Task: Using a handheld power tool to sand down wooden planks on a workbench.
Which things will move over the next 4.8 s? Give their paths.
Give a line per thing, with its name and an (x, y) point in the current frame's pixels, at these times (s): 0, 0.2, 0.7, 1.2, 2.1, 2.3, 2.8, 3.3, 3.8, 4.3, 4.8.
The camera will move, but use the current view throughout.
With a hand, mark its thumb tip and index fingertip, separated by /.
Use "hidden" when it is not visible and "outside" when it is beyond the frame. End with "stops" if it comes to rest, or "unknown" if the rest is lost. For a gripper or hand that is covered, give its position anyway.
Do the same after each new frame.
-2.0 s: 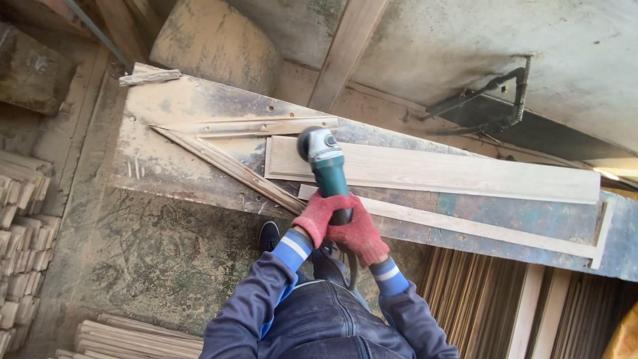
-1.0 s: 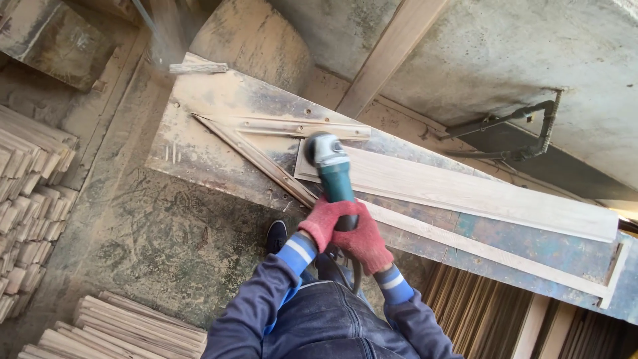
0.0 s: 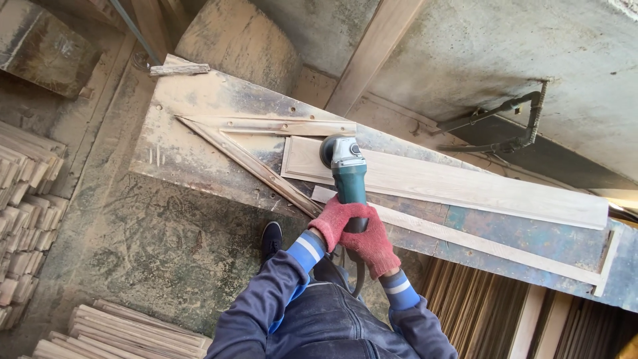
teal angle grinder with sanding disc: (349, 178) (332, 174) (329, 172) (397, 185) (356, 173) (316, 165) (367, 177) (386, 184) (320, 169) (337, 176) (368, 185)
left hand: (372, 210)/(359, 198) (359, 203)/(347, 190) (358, 200)/(344, 190) (416, 220)/(402, 205) (379, 204)/(364, 191) (346, 194)/(334, 183) (385, 211)/(375, 195) (405, 216)/(392, 201) (353, 197)/(340, 187) (363, 204)/(352, 191) (388, 217)/(376, 201)
right hand: (326, 232)/(351, 208) (316, 227)/(340, 198) (319, 224)/(340, 193) (375, 232)/(395, 215) (335, 224)/(357, 202) (307, 221)/(327, 191) (344, 224)/(366, 207) (369, 231)/(389, 214) (314, 222)/(333, 193) (319, 231)/(342, 204) (350, 235)/(369, 218)

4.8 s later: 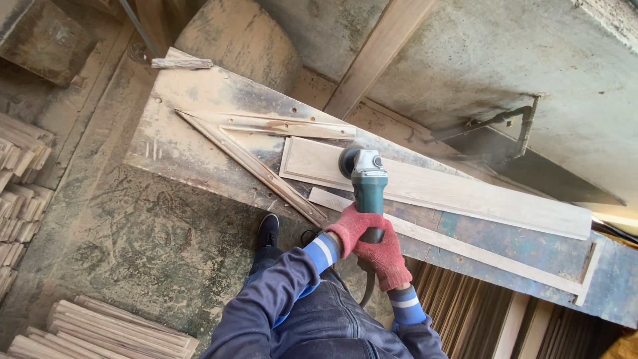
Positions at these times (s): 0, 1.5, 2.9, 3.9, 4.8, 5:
teal angle grinder with sanding disc: (369, 190) (340, 186) (331, 176) (398, 202) (312, 172) (345, 183)
left hand: (388, 223)/(376, 207) (364, 218)/(354, 206) (358, 207)/(346, 195) (415, 226)/(402, 215) (338, 192)/(323, 186) (365, 204)/(351, 197)
right hand: (349, 240)/(369, 224) (320, 238)/(344, 213) (312, 225)/(335, 199) (368, 249)/(391, 234) (303, 227)/(330, 194) (331, 231)/(357, 203)

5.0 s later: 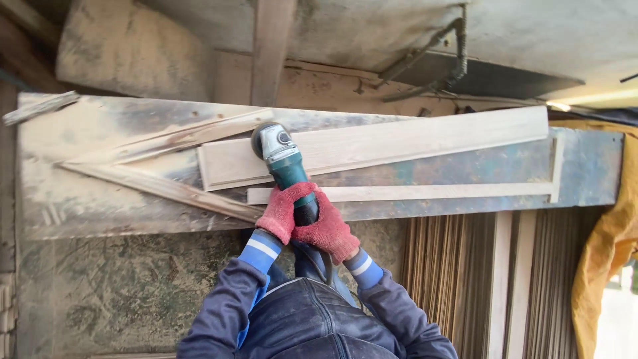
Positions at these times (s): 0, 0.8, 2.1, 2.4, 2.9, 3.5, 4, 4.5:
teal angle grinder with sanding disc: (287, 170) (415, 164) (368, 182) (405, 186) (331, 179) (376, 170) (331, 177) (404, 166)
left hand: (314, 184)/(301, 179) (435, 185)/(418, 175) (389, 203)/(376, 193) (426, 208)/(409, 196) (355, 195)/(339, 187) (399, 188)/(383, 178) (364, 189)/(347, 182) (428, 183)/(411, 175)
right hand: (286, 226)/(307, 185) (399, 216)/(414, 202) (353, 238)/(369, 211) (385, 238)/(402, 220) (329, 241)/(342, 205) (359, 224)/(376, 200) (333, 231)/(344, 195) (386, 220)/(400, 202)

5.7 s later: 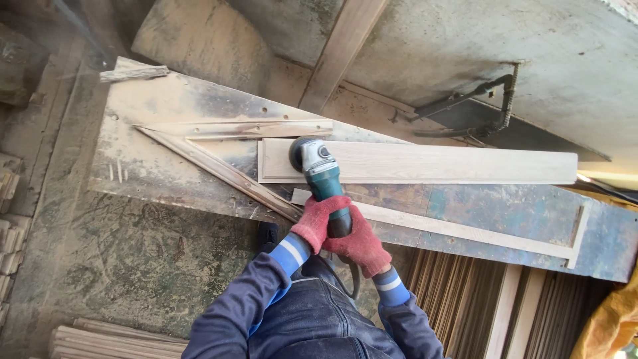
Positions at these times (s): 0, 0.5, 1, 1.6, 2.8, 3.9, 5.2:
teal angle grinder with sanding disc: (323, 182) (346, 184) (310, 174) (406, 186) (299, 178) (348, 194) (294, 178)
left hand: (352, 202)/(339, 194) (373, 205)/(357, 196) (340, 187)/(326, 183) (432, 206)/(412, 196) (331, 191)/(317, 187) (379, 214)/(363, 204) (326, 193)/(313, 186)
right hand: (316, 243)/(333, 209) (333, 243)/(350, 217) (310, 235)/(328, 192) (393, 238)/(407, 218) (302, 241)/(317, 200) (336, 248)/(353, 219) (288, 236)/(309, 192)

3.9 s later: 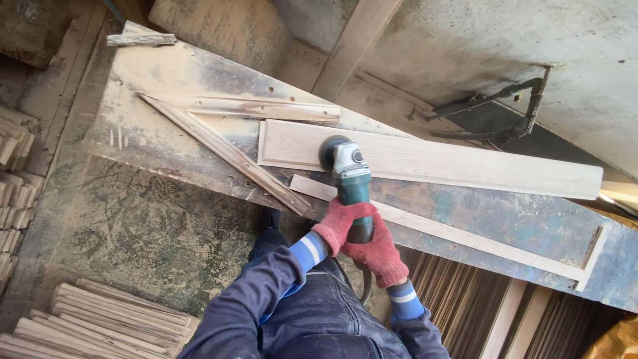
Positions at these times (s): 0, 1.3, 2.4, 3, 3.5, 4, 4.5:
teal angle grinder with sanding disc: (352, 186) (297, 164) (439, 187) (364, 174) (288, 162) (390, 181) (428, 195)
left hand: (381, 210)/(366, 198) (329, 183)/(316, 175) (459, 212)/(443, 200) (386, 201)/(372, 186) (321, 181)/(308, 173) (408, 206)/(395, 193) (446, 221)/(429, 205)
right hand: (332, 240)/(353, 213) (284, 222)/(312, 180) (409, 234)/(429, 222) (337, 229)/(360, 209) (282, 222)/(309, 179) (367, 227)/(393, 200) (400, 239)/(420, 222)

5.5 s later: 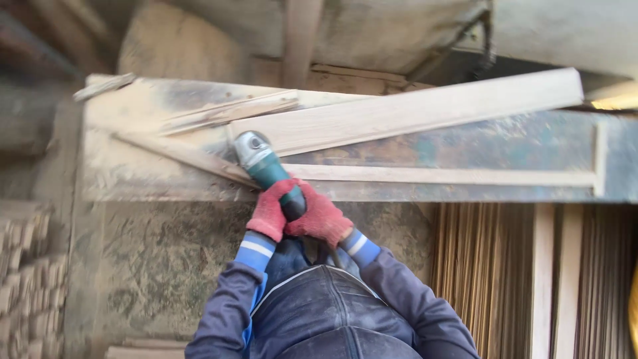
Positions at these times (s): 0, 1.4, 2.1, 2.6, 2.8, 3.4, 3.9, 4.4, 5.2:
teal angle grinder with sanding disc: (266, 171) (532, 264) (536, 271) (536, 258) (521, 225) (423, 182) (418, 185) (377, 184) (375, 187)
wide pale wooden plank: (407, 114) (400, 125) (401, 150) (395, 164) (411, 160) stops
left hand: (298, 178)/(290, 175) (418, 153)/(405, 101) (417, 173)/(428, 132) (420, 179)/(419, 142) (405, 189)/(397, 171) (454, 207)/(434, 196) (443, 211)/(426, 199) (411, 202)/(393, 195) (409, 205)/(392, 197)
right hand: (281, 230)/(292, 180) (495, 286)/(501, 275) (501, 293)/(506, 281) (501, 287)/(508, 273) (485, 265)/(496, 245) (404, 232)/(421, 217) (397, 227)/(416, 211) (370, 229)/(389, 198) (371, 234)/(385, 206)

